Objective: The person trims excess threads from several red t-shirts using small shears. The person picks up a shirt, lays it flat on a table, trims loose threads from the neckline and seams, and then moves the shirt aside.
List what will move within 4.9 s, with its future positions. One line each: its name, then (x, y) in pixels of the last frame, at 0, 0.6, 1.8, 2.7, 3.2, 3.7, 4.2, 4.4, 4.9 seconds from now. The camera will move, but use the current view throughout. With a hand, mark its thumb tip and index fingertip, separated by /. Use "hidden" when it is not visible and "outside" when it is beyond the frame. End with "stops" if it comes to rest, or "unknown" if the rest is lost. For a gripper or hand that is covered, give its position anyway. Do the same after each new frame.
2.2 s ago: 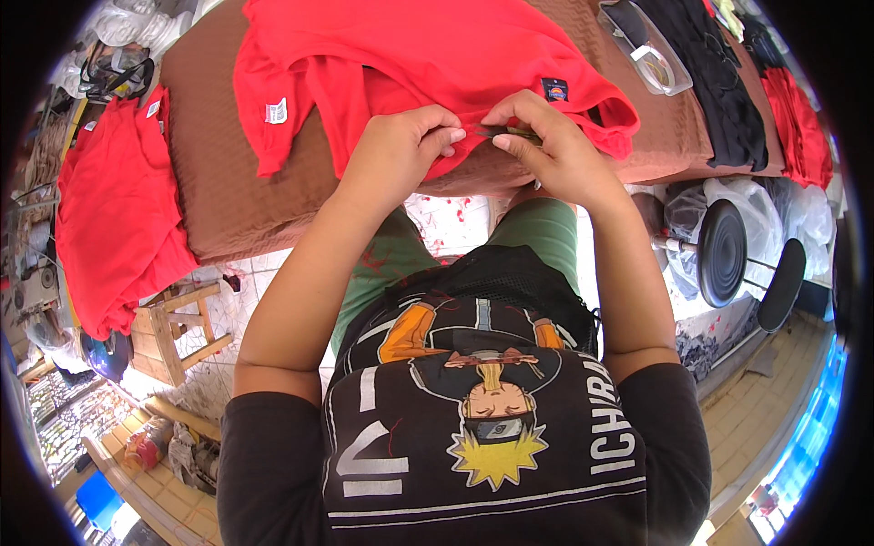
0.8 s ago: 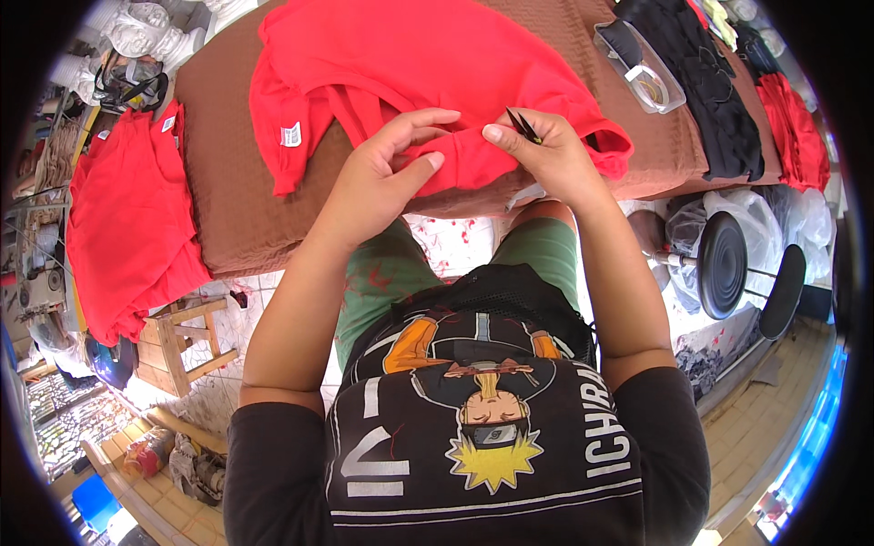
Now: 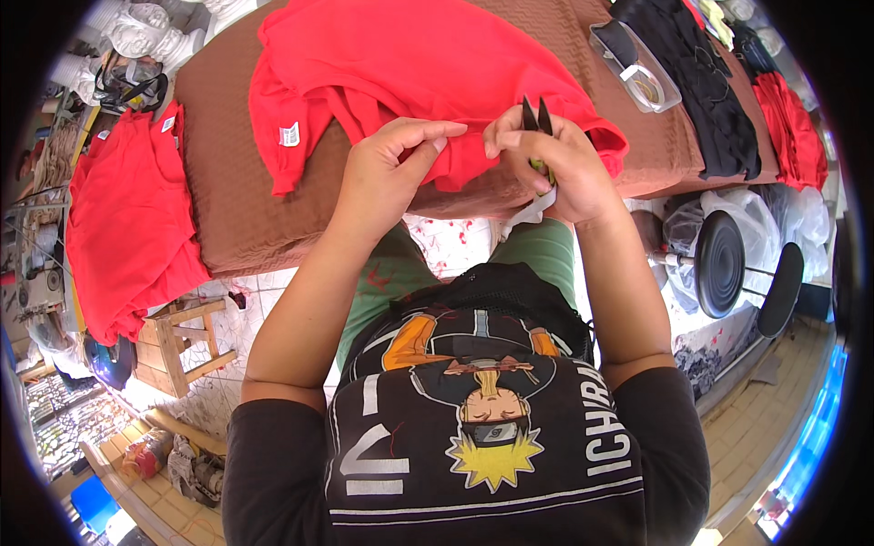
red long-sleeved shirt: (430, 75) (420, 74) (434, 79) (431, 75) (423, 82) (428, 74) (439, 76) (440, 79) (449, 76)
small thread snips with white strap: (538, 136) (520, 79) (698, 71) (509, 151) (557, 118) (609, 105) (563, 148) (532, 158) (544, 144)
left hand: (439, 143)/(456, 127) (461, 155)/(459, 145) (420, 204)/(415, 170) (472, 182)/(465, 163) (417, 171)/(419, 171) (402, 133)/(398, 115) (456, 191)/(461, 161) (459, 185)/(461, 143) (452, 147)/(445, 104)
right hand: (503, 140)/(495, 140) (471, 86)/(466, 94) (651, 75)/(646, 46) (512, 163)/(497, 143) (538, 137)/(535, 103) (564, 98)/(567, 82) (527, 142)/(528, 129) (498, 169)/(500, 152) (507, 143)/(504, 140)

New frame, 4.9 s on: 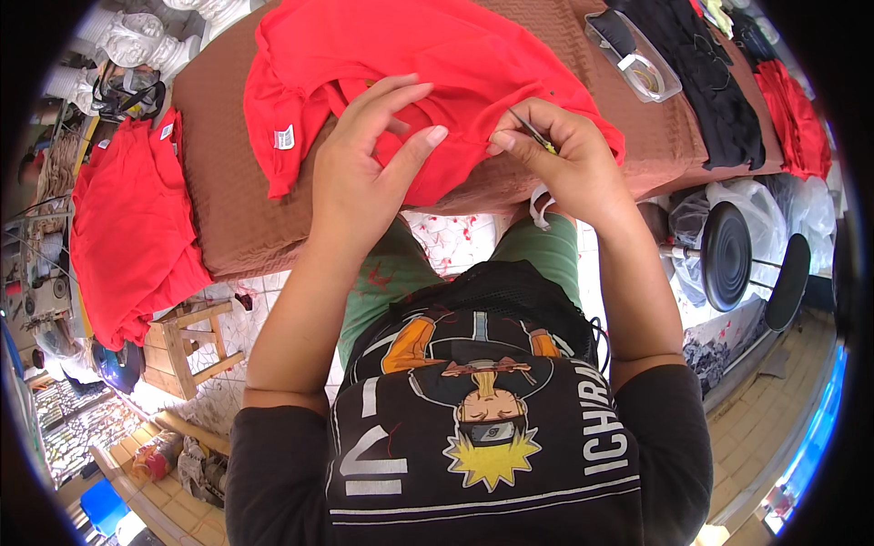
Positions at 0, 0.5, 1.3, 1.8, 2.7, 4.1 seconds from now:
small thread snips with white strap: (538, 136) (531, 147) (546, 137) (551, 159) (524, 157) (529, 158)
left hand: (443, 143)/(434, 100) (464, 132)/(463, 135) (412, 186)/(414, 208) (474, 202)/(483, 180) (474, 165)/(478, 153) (447, 140)/(450, 139)
right hand: (499, 137)/(497, 134) (513, 157)/(514, 132) (525, 150)/(528, 122) (521, 171)/(523, 149) (503, 171)/(508, 143) (513, 174)/(511, 150)

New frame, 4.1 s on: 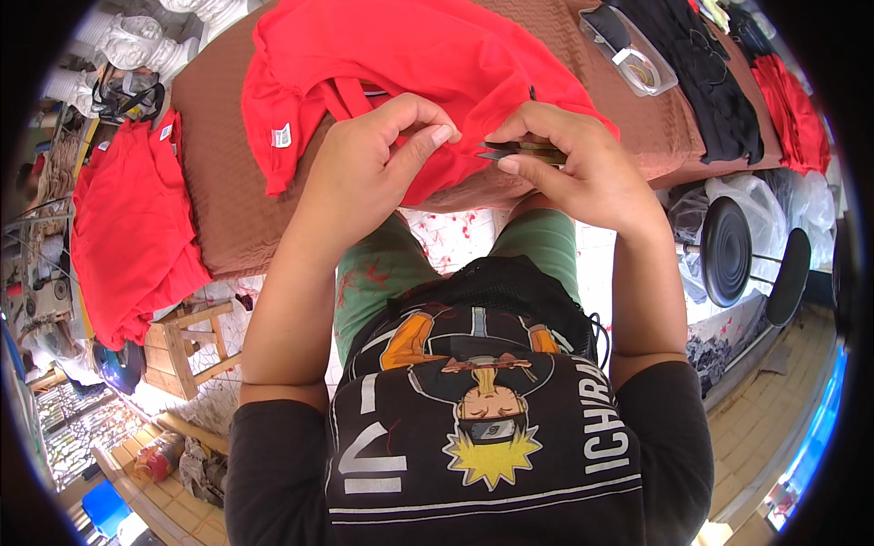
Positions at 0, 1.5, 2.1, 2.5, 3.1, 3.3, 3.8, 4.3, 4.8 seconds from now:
red long-sleeved shirt: (426, 71) (425, 76) (400, 47) (402, 38) (420, 37) (420, 37) (413, 45) (425, 62) (429, 67)
small thread snips with white strap: (522, 150) (524, 138) (489, 125) (560, 54) (735, 103) (640, 64) (585, 91) (554, 109) (517, 140)
left hand: (440, 134)/(444, 133) (407, 157)/(399, 124) (381, 90)/(388, 77) (382, 63)/(401, 63) (484, 174)/(495, 163) (399, 89)/(376, 60) (436, 152)/(437, 137) (415, 152)/(401, 149) (419, 173)/(413, 173)
right hand: (506, 166)/(504, 143) (499, 152)/(490, 109) (463, 125)/(468, 105) (525, 71)/(524, 72) (713, 94)/(702, 83) (604, 66)/(598, 49) (565, 95)/(551, 68) (527, 105)/(519, 88) (496, 140)/(490, 124)

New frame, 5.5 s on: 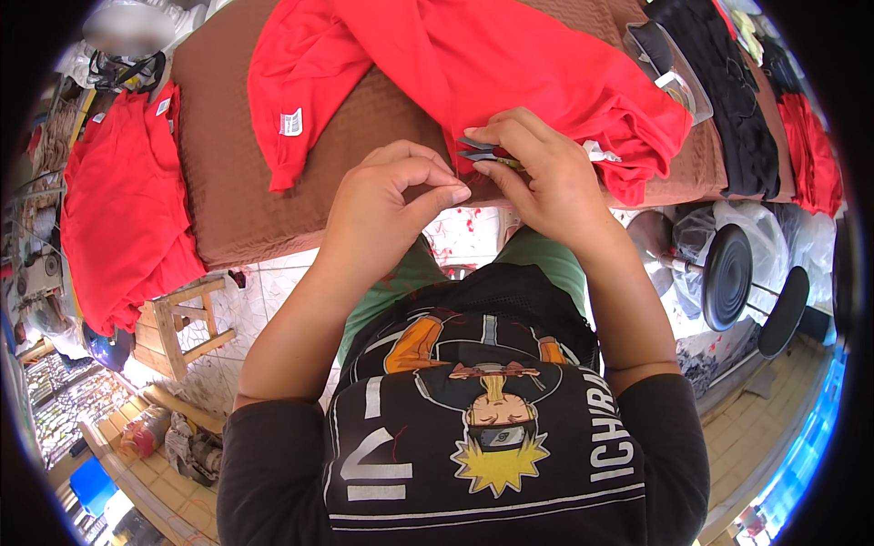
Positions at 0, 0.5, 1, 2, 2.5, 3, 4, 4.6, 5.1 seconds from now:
red long-sleeved shirt: (464, 66) (464, 66) (476, 64) stops
small thread snips with white strap: (494, 154) (489, 147) (544, 130) (518, 144) (517, 147) (522, 145) (527, 158) (513, 158) (515, 156)
left hand: (454, 195)/(451, 189) (451, 210)/(454, 202) (487, 185)/(486, 149) (455, 137)/(448, 132) (469, 167)/(471, 147) (465, 169)/(475, 153) (478, 148)/(471, 151) (482, 145)/(472, 146) (483, 142)/(471, 145)
right hand: (486, 166)/(482, 138) (487, 153)/(484, 132) (526, 130)/(527, 113) (501, 151)/(497, 136) (501, 156)/(498, 137) (501, 151)/(497, 131) (515, 168)/(504, 150) (506, 169)/(502, 152) (505, 168)/(504, 149)

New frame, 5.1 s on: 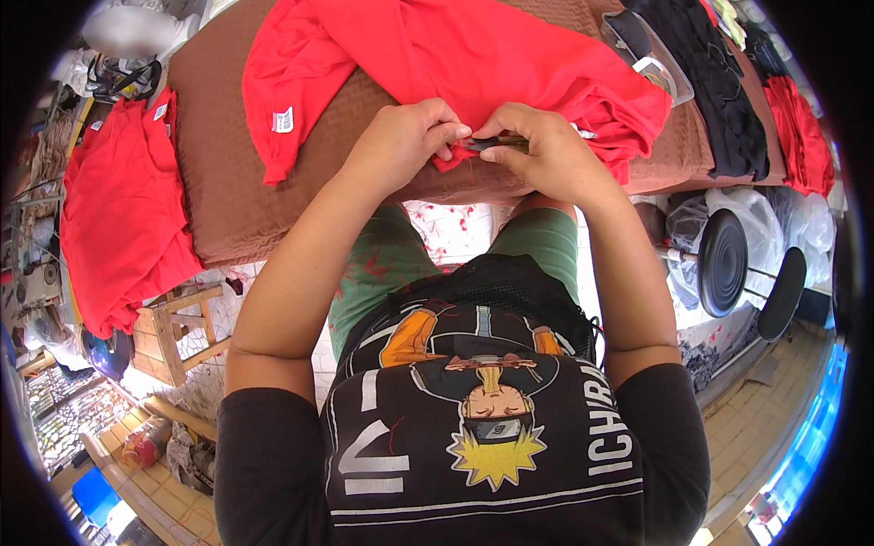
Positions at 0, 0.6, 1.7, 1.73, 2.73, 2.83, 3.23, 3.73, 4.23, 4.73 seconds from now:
small thread snips with white strap: (497, 142) (527, 118) (507, 146) (508, 141) (537, 113) (535, 113) (536, 116) (522, 149) (503, 156) (548, 126)
left hand: (465, 130)/(454, 135) (399, 162)/(388, 166) (450, 147)/(445, 119) (450, 142)/(445, 113) (472, 177)/(448, 157) (475, 174)/(450, 150) (460, 164)/(451, 157) (446, 157)/(450, 156) (433, 203)/(435, 190) (402, 212)/(391, 186)
right hand: (488, 154)/(486, 137) (510, 129)/(510, 109) (498, 149)/(495, 122) (498, 146)/(495, 120) (491, 110)/(512, 119) (491, 111)/(510, 120) (496, 117)/(512, 128) (513, 158)/(517, 131) (511, 165)/(515, 149) (533, 137)/(538, 101)

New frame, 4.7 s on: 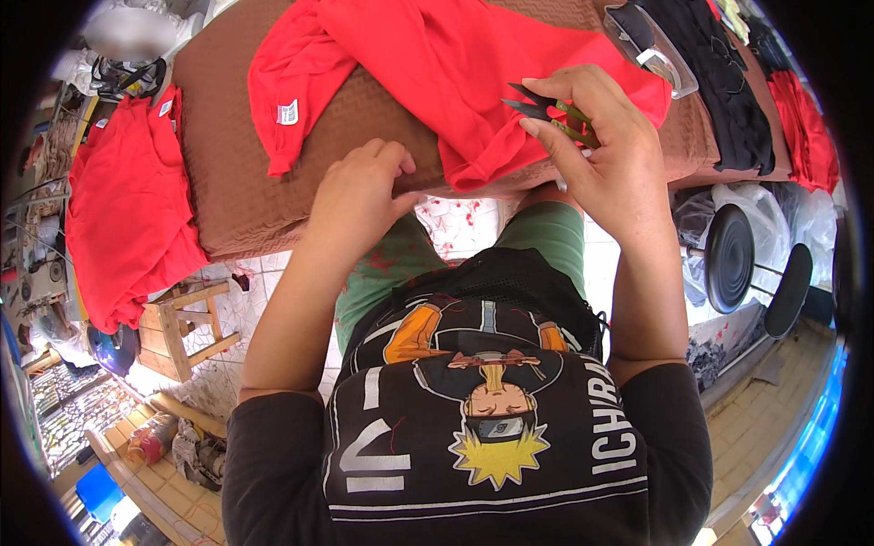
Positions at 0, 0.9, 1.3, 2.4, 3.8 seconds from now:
small thread snips with white strap: (553, 115) (519, 143) (534, 148) (521, 155) hidden
left hand: (410, 201)/(398, 175) (469, 159)/(466, 156) (479, 151)/(480, 152) (492, 157)/(486, 156) (488, 216)/(489, 186)
right hand: (539, 126)/(543, 90) (512, 157)/(508, 135) (523, 161)/(514, 147) (533, 170)/(520, 154) (691, 484)/(678, 476)

